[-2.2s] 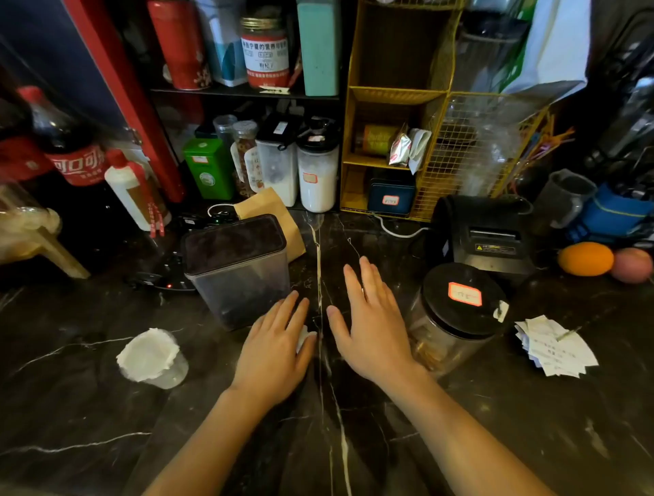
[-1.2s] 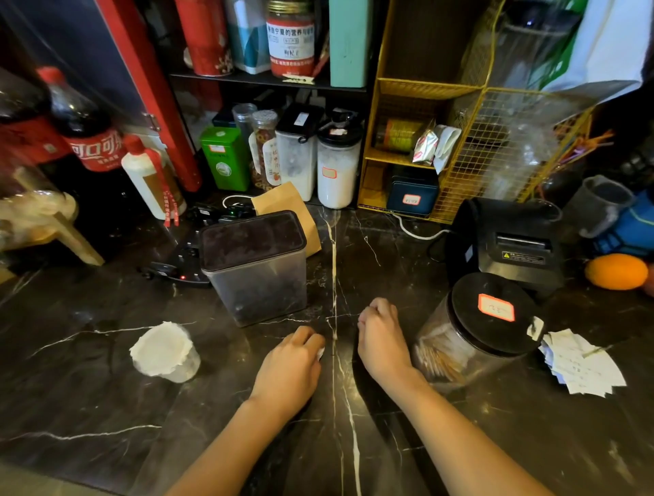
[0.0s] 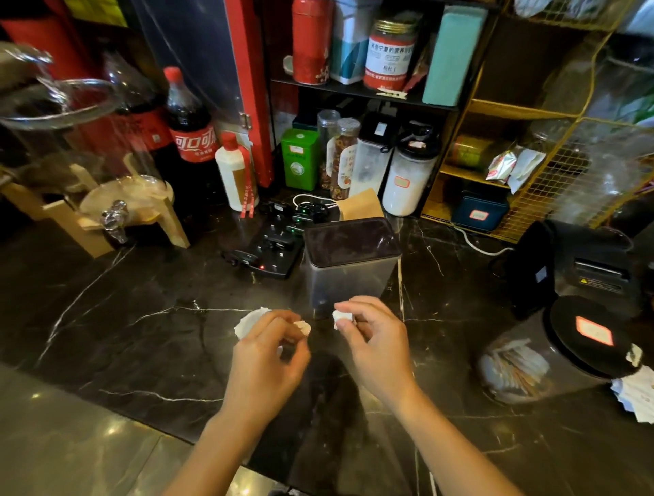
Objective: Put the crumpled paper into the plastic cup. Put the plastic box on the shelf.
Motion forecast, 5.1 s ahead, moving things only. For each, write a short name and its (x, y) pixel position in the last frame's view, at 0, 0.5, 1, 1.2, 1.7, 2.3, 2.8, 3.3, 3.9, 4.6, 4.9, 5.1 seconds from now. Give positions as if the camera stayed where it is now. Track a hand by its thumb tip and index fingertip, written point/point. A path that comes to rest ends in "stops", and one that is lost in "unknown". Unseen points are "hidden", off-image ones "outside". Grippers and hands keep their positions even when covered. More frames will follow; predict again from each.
crumpled paper ball: (301, 328) (245, 320) (255, 321) (261, 339) hidden hidden hidden hidden hidden hidden hidden hidden
crumpled paper ball: (342, 318) (301, 315) (285, 306) (281, 307) (254, 330) hidden hidden hidden hidden hidden hidden hidden
clear plastic box with dark lid: (350, 264) (350, 264) (350, 264) (350, 264) (350, 264) (350, 264) (348, 265) (367, 260) (486, 168) outside outside outside
left hand: (305, 346)/(303, 345) (252, 326)/(245, 313) (259, 327)/(251, 307) (259, 333)/(251, 309) (236, 331)/(230, 310) (282, 300)/(277, 271) (310, 265)/(300, 243) (335, 250)/(328, 228) (439, 157)/(460, 124) outside outside (544, 16)/outside
right hand: (340, 320)/(335, 304) (295, 318)/(294, 301) (285, 309)/(282, 289) (278, 312)/(278, 291) (256, 332)/(261, 299) (349, 307)/(357, 280) (399, 251)/(405, 237) (420, 253)/(423, 240) (566, 173)/(567, 154) outside outside outside

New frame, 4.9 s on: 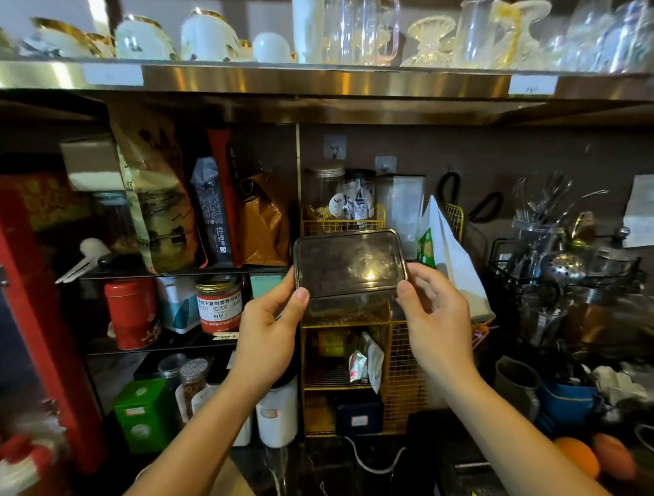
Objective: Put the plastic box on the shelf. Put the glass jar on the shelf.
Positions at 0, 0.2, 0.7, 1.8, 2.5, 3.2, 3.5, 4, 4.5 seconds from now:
clear plastic box with dark lid: (349, 272) (350, 275) (352, 301) (346, 302) (337, 301) stops
glass jar with labeled black lid: outside outside outside outside outside outside outside outside (349, 447)
left hand: (302, 290)/(308, 265) (307, 294)/(308, 268) (314, 323)/(315, 298) (316, 353)/(310, 309) (354, 467)/(353, 419) outside outside outside outside/(315, 439)
right hand: (400, 281)/(398, 263) (394, 288)/(392, 270) (393, 320)/(390, 306) (382, 343)/(385, 308) (443, 436)/(434, 408) outside outside outside (385, 475)/(384, 439)

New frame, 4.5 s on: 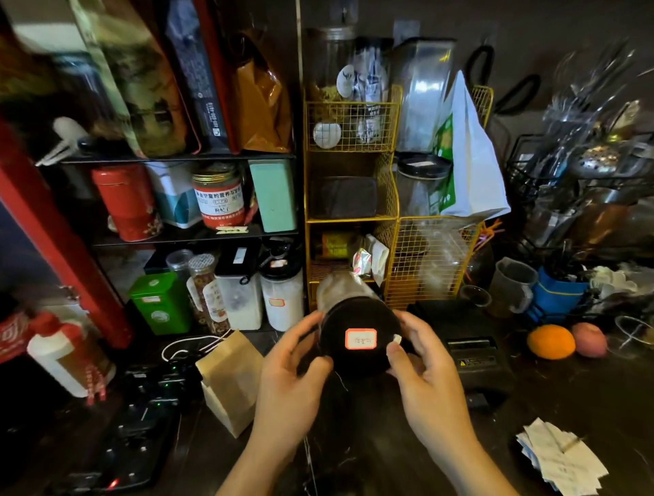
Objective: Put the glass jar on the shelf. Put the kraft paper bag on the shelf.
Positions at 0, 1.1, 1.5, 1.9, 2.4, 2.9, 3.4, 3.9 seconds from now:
glass jar with labeled black lid: (355, 322) (334, 265) (332, 259) stops
kraft paper bag: (233, 380) (233, 380) (233, 380) (233, 380) (233, 380) (241, 373) (292, 339) (321, 324)
left hand: (324, 359)/(323, 312) (317, 286)/(308, 255) (313, 287)/(308, 258) (298, 312)/(297, 283) (223, 402)/(222, 384) (235, 414)/(221, 382) (276, 371)/(267, 338) (307, 337)/(307, 314)
right hand: (389, 341)/(390, 311) (352, 277)/(359, 252) (351, 281)/(360, 252) (342, 297)/(345, 276) (280, 364)/(277, 345) (260, 368)/(259, 346) (309, 347)/(305, 325) (335, 335)/(333, 313)

